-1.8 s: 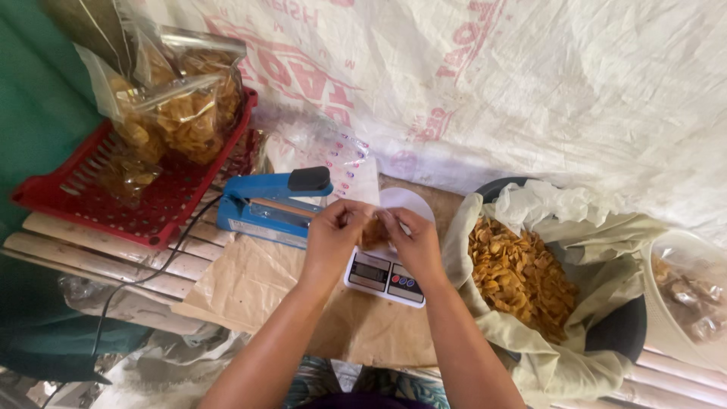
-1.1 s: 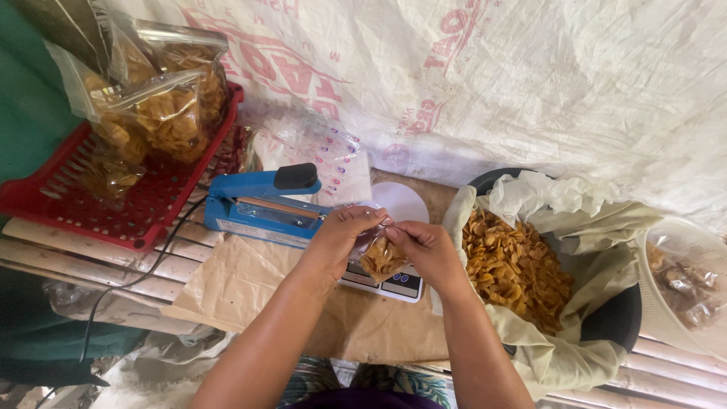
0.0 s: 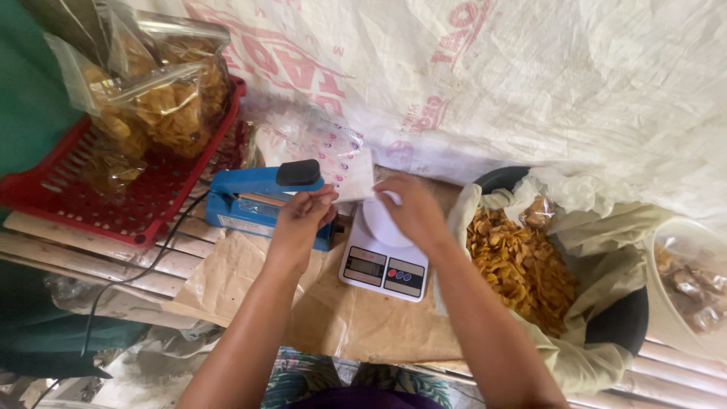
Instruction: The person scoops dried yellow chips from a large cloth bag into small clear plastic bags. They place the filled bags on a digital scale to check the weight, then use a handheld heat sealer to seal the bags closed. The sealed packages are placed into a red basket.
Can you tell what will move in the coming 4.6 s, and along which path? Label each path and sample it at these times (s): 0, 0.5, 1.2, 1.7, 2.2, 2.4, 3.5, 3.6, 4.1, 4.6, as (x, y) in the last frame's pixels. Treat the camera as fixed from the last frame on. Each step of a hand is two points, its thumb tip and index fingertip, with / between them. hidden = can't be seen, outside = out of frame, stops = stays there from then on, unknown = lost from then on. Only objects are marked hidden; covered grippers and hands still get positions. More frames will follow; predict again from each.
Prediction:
small clear plastic bag: hidden hidden hidden hidden (447, 177) (442, 188) (287, 229) (287, 227) (275, 216) (276, 214)
blue heat sealer: (262, 204) (262, 204) (262, 204) (262, 204) (262, 204) (262, 204) (268, 191) (265, 192) (263, 183) (255, 180)
printed pack of plastic bags: (343, 166) (345, 167) (355, 154) (353, 163) (361, 170) stops
left hand: (326, 198)/(331, 190) (332, 211)/(334, 199) (359, 195)/(363, 168) (358, 185)/(362, 183) (408, 186)/(418, 174) (418, 196)/(431, 192) (283, 239)/(290, 224) (281, 235)/(292, 224) (272, 234)/(283, 223) (264, 227)/(277, 215)
right hand: (383, 197)/(381, 190) (366, 174)/(362, 170) (370, 190)/(367, 186) (383, 187)/(378, 182) (512, 166)/(494, 165) (514, 174)/(496, 175) (306, 238)/(334, 185) (306, 233)/(331, 182) (322, 242)/(332, 197) (320, 229)/(321, 206)

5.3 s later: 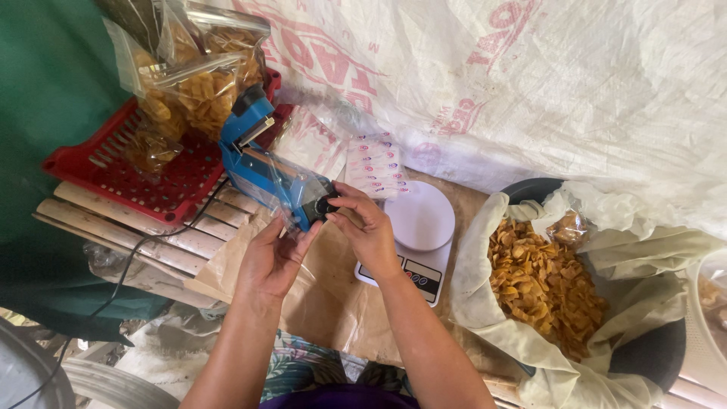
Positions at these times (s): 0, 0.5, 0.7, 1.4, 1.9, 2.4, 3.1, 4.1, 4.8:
small clear plastic bag: (291, 204) (294, 209) (302, 219) (342, 222) (444, 236) (492, 229) (525, 251) (530, 241) (522, 239)
blue heat sealer: (274, 170) (279, 174) (285, 180) (293, 189) stops
left hand: (277, 213)/(294, 206) (283, 221)/(296, 216) (290, 232)/(304, 228) (329, 234)/(324, 245) (435, 231)/(419, 235) (477, 231)/(493, 221) (510, 246)/(523, 235) (530, 259)/(538, 225) (517, 242)/(536, 209)
right hand: (331, 218)/(330, 202) (315, 238)/(336, 183) (311, 247)/(338, 183) (449, 201)/(456, 191) (460, 249)/(459, 243) (546, 291)/(555, 285) (573, 300)/(576, 285) (534, 246)/(539, 234) (580, 301)/(571, 266)

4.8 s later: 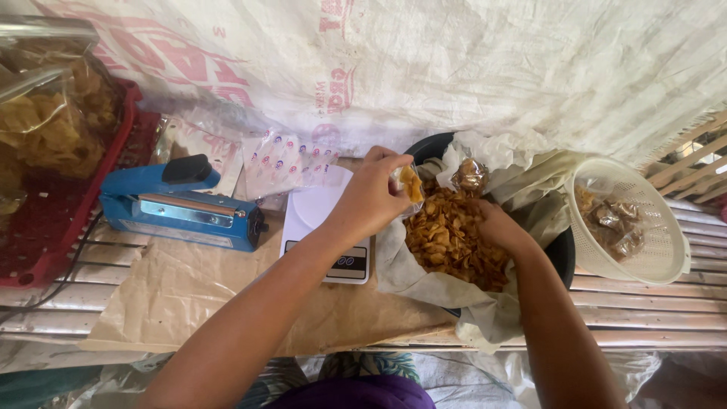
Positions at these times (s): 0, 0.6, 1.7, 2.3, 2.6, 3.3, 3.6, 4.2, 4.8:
small clear plastic bag: (408, 189) (404, 188) (405, 195) (407, 200) (403, 195) (352, 186) (357, 190) (368, 210) (355, 211)
left hand: (403, 193)/(412, 158) (399, 194)/(409, 160) (398, 199)/(411, 170) (398, 206)/(410, 172) (402, 200)/(404, 165) (353, 181)/(354, 148) (359, 184)/(363, 150) (371, 209)/(378, 175) (360, 194)/(362, 167)
right hand: (481, 229)/(468, 201) (450, 239)/(451, 212) (436, 230)/(437, 206) (456, 193)/(453, 183) (413, 186)/(414, 169) (456, 216)/(468, 214) (448, 252)/(459, 228) (454, 207)/(451, 185) (367, 188)/(357, 166)

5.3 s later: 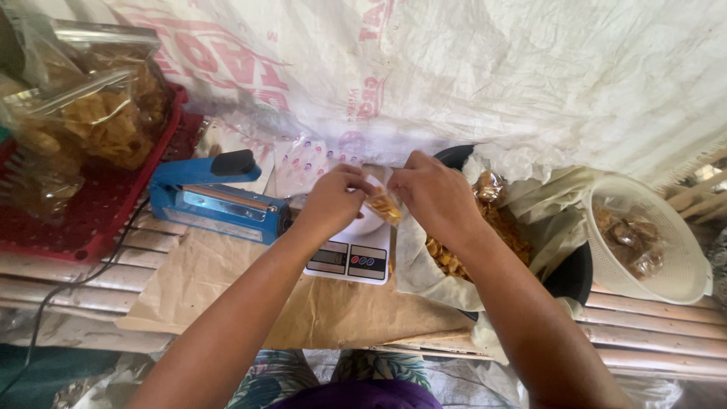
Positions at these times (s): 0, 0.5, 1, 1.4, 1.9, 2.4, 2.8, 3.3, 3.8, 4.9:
small clear plastic bag: (382, 203) (362, 193) (360, 208) (362, 207) (357, 205) (359, 202) (363, 204) (375, 209) (383, 210) (385, 208)
left hand: (363, 192)/(373, 186) (357, 208)/(353, 183) (351, 216)/(361, 208) (339, 214)/(355, 212) (329, 219)/(347, 216) (331, 239)/(351, 234) (348, 224)/(358, 206) (367, 203)/(380, 187) (377, 192)/(388, 176) (377, 200)/(389, 181)
right hand: (397, 187)/(394, 187) (395, 188)/(384, 181) (391, 272)/(389, 262) (369, 266)/(369, 253) (432, 227)/(433, 215) (451, 266)/(466, 233) (478, 248)/(474, 240) (456, 274)/(466, 237) (457, 262)/(465, 229) (441, 210)/(445, 197)

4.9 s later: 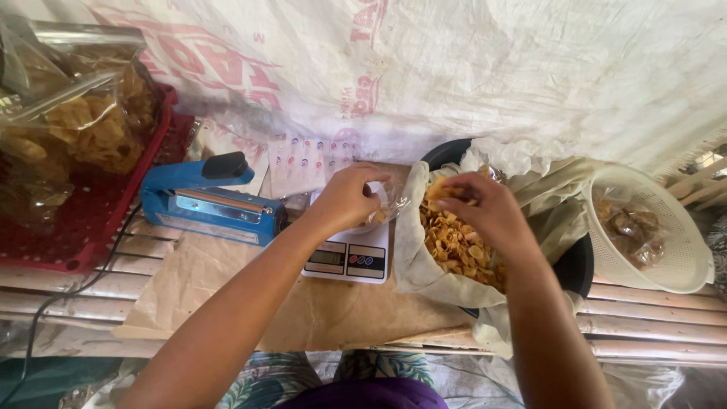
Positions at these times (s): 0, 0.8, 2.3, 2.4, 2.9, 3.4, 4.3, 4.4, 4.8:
small clear plastic bag: (385, 206) (372, 184) (354, 198) stops
left hand: (376, 198)/(388, 178) (346, 182)/(366, 169) (329, 238)/(356, 227) (331, 233)/(356, 224) (333, 228)/(358, 219) (333, 222)/(358, 215) (319, 222)/(342, 214) (318, 224)/(343, 214) (327, 250)/(355, 227)
right hand: (441, 207)/(446, 193) (399, 187)/(383, 174) (447, 231)/(446, 228) (443, 240)/(447, 228) (447, 235)/(451, 224) (455, 222)/(458, 223) (387, 224)/(386, 208) (409, 225)/(406, 214) (388, 256)/(374, 233)

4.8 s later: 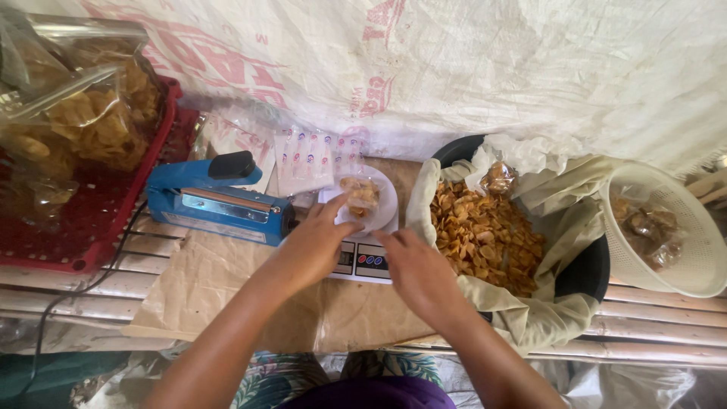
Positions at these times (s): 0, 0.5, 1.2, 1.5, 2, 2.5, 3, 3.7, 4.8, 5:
small clear plastic bag: (360, 195) (373, 205) (377, 228) (385, 213) (382, 218) (374, 208) (363, 212) (333, 216) (335, 211) (336, 228)
left hand: (332, 251)/(361, 227) (337, 215)/(345, 199) (361, 216)/(356, 206) (376, 188)/(373, 152) (365, 182)/(367, 174) (350, 177)/(363, 178) (343, 184)/(356, 189) (311, 185)/(325, 194) (302, 211)/(320, 196) (315, 217)/(320, 205)
right hand: (395, 258)/(381, 233) (405, 217)/(404, 216) (409, 216)/(409, 209) (422, 204)/(429, 167) (420, 190)/(395, 190) (407, 189)/(393, 187) (397, 187)/(381, 188) (367, 187)/(349, 188) (358, 188)/(342, 183) (353, 195)/(337, 189)

